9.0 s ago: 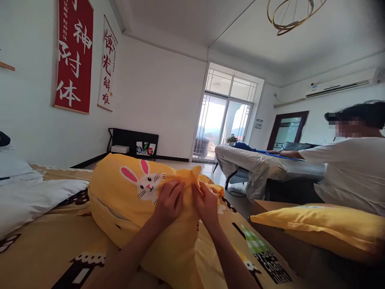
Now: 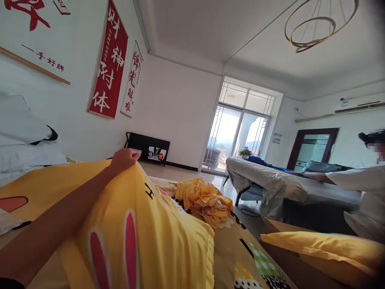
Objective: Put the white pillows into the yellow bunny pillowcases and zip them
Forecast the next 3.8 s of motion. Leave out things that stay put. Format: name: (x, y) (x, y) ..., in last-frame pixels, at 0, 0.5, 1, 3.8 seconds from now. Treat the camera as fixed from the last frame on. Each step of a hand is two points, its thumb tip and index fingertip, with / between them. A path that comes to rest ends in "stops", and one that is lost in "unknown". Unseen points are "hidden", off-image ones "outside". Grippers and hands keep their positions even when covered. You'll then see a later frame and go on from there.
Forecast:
yellow bunny pillowcase with white pillow inside: (126, 229) (140, 246) (130, 249) (141, 228)
left hand: (138, 153)/(132, 162) (141, 194)/(127, 207) (149, 174)/(143, 178) (150, 241)/(164, 236)

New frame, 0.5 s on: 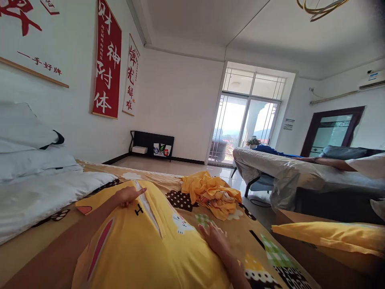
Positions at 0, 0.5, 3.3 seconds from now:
yellow bunny pillowcase with white pillow inside: (147, 241) (136, 245) (147, 224)
left hand: (146, 191)/(133, 204) (151, 170)/(146, 174) (155, 236)/(170, 231)
right hand: (201, 227)/(204, 229) (177, 243)/(174, 236) (193, 213)/(191, 214)

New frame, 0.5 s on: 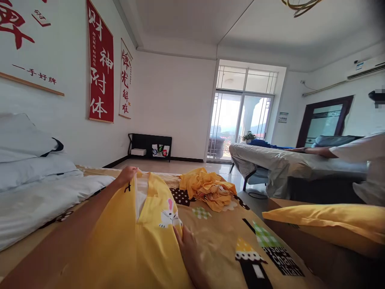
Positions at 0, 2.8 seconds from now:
yellow bunny pillowcase with white pillow inside: (135, 234) (146, 217)
left hand: (147, 169)/(142, 173) (153, 227)/(166, 221)
right hand: (172, 230)/(170, 225) (188, 206)/(186, 207)

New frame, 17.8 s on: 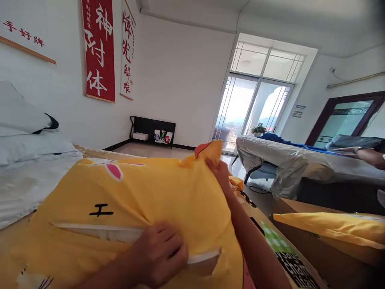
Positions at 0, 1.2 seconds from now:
yellow bunny pillowcase with white pillow inside: (138, 218) (122, 237)
left hand: (181, 246)/(183, 249) (153, 200)/(154, 197)

